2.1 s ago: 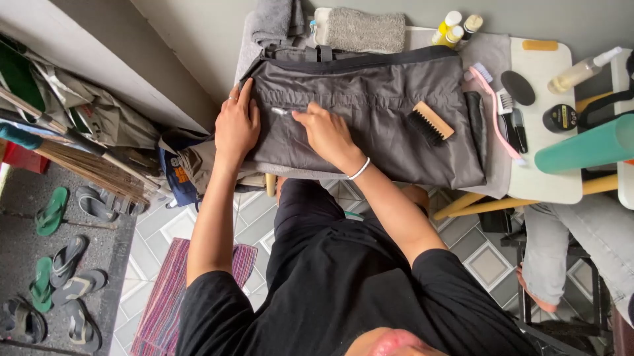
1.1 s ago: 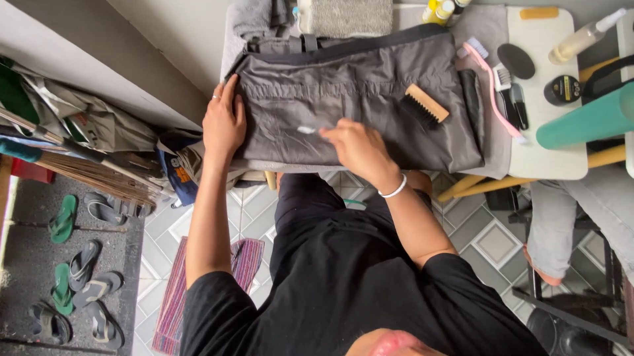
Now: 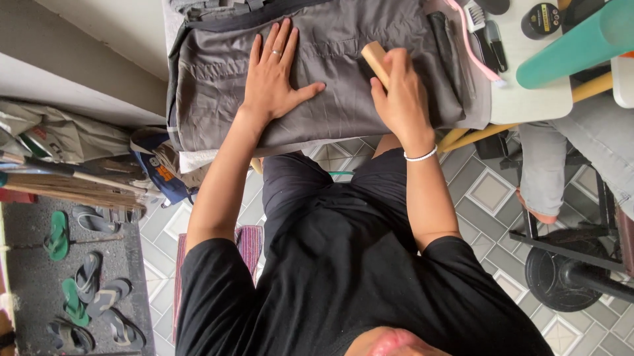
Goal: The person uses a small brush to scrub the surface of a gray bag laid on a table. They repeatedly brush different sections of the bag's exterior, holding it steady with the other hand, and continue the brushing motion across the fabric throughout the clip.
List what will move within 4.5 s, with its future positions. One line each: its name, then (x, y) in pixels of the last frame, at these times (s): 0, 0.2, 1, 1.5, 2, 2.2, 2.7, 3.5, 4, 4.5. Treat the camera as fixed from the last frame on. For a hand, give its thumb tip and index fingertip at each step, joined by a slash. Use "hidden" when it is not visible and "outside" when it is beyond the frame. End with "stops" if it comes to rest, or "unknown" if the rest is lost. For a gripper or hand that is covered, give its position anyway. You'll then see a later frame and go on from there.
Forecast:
wooden brush with black bristles: (378, 62) (339, 73) (321, 37) (336, 43) (340, 45) (344, 68) (328, 92) (363, 56) (301, 71) (339, 77)
left hand: (324, 86)/(296, 28) (324, 93)/(294, 31) (328, 99)/(301, 32) (327, 102)/(300, 30) (330, 101)/(304, 29) (328, 103)/(301, 31) (326, 106)/(299, 32) (325, 105)/(296, 32) (319, 95)/(289, 32) (328, 100)/(295, 29)
right hand: (376, 79)/(386, 67) (344, 84)/(336, 50) (334, 46)/(317, 24) (346, 56)/(334, 25) (345, 61)/(339, 26) (348, 83)/(343, 51) (332, 106)/(324, 80) (360, 73)/(357, 41) (315, 82)/(295, 59) (350, 85)/(336, 61)

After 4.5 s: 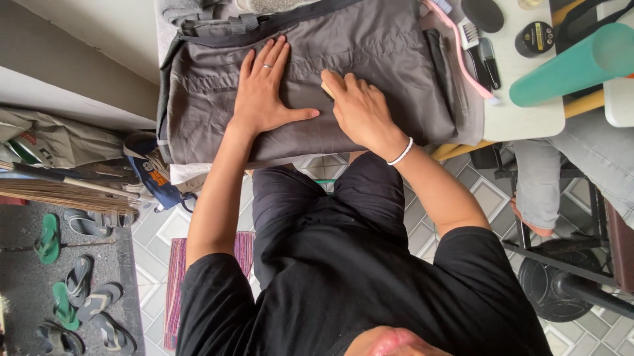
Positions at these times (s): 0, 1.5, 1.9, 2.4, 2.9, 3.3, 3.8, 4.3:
wooden brush with black bristles: (331, 91) (292, 82) (348, 68) (413, 58) (315, 55) (285, 59) (303, 53) (321, 47)
left hand: (319, 115)/(287, 44) (315, 115)/(289, 45) (322, 116)/(291, 40) (322, 117)/(288, 40) (319, 115)/(279, 40) (316, 111)/(269, 35) (319, 108)/(283, 41) (318, 105)/(281, 39)
right hand: (343, 100)/(328, 77) (306, 90)/(286, 67) (356, 82)/(347, 55) (403, 79)/(412, 46) (323, 70)/(312, 42) (296, 69)/(277, 38) (383, 29)/(379, 24) (330, 60)/(321, 38)

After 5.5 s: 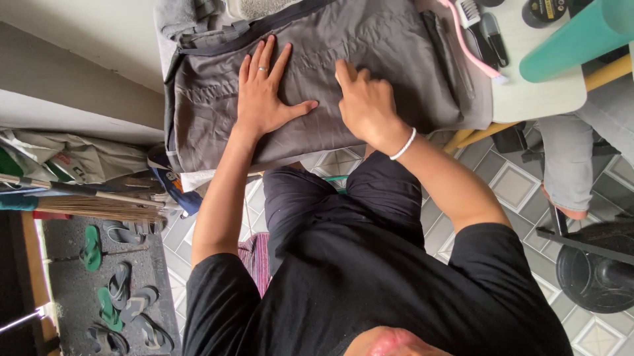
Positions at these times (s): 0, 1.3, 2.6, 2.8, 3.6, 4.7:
wooden brush with black bristles: (344, 79) (332, 49) (328, 50) (331, 57) stops
left hand: (316, 105)/(288, 44) (337, 108)/(312, 39) (335, 106)/(311, 36) (336, 111)/(313, 39) (336, 105)/(311, 35) (336, 103)/(304, 33)
right hand: (350, 96)/(343, 66) (340, 62)/(330, 32) (331, 65)/(327, 30) (329, 77)/(329, 38) (330, 84)/(329, 43) (337, 79)/(330, 46)

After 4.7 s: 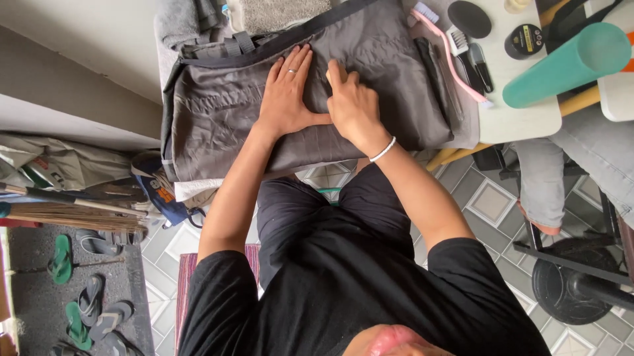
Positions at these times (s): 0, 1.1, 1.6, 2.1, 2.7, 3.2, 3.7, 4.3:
wooden brush with black bristles: (336, 78) (328, 57) (332, 60) (329, 58) (328, 69) (320, 34) (329, 61) (323, 45)
right hand: (339, 95)/(334, 64) (328, 70)/(325, 40) (335, 79)/(329, 49) (327, 81)/(325, 45) (327, 95)/(325, 54) (322, 44)/(319, 21) (333, 80)/(327, 47) (324, 63)/(319, 30)

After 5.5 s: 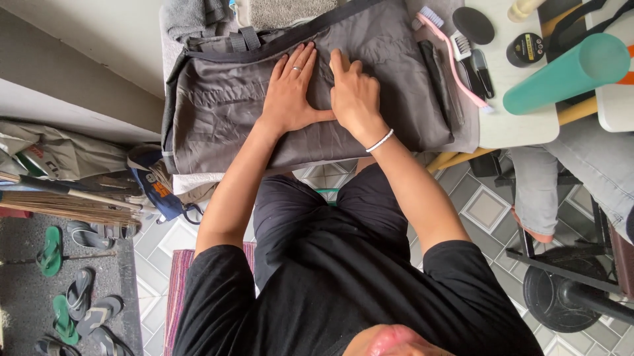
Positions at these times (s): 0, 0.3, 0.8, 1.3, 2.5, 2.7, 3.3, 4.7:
wooden brush with black bristles: (341, 65) (331, 43) (339, 56) (326, 34) (333, 37) (335, 61) (332, 34) (339, 54)
right hand: (340, 85)/(337, 54) (334, 55)/(329, 29) (335, 76)/(336, 46) (329, 44)/(325, 22) (333, 55)/(330, 27) (340, 75)/(333, 50) (332, 51)/(328, 22) (343, 69)/(338, 40)

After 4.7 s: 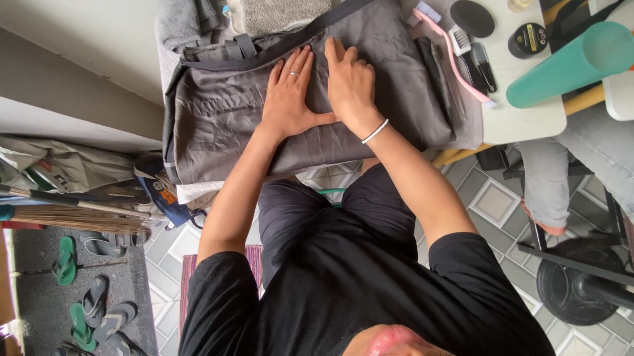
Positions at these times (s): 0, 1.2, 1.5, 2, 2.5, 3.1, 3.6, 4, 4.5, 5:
wooden brush with black bristles: (336, 55) (325, 31) (330, 44) (324, 28) (335, 51) (330, 46) (326, 24) (337, 54) (330, 38) (333, 22)
left hand: (341, 118)/(312, 53) (339, 119)/(305, 51) (339, 115)/(305, 50) (338, 118)/(303, 51) (340, 115)/(306, 50) (338, 106)/(304, 47) (339, 112)/(302, 50) (338, 113)/(306, 51) (337, 111)/(301, 46) (337, 111)/(301, 49)
right hand: (341, 69)/(334, 41) (323, 41)/(320, 16) (330, 64)/(325, 32) (319, 35)/(319, 15) (334, 64)/(332, 40) (331, 66)/(326, 31) (325, 40)/(321, 7) (338, 75)/(334, 37) (331, 57)/(327, 22) (334, 41)/(331, 5)

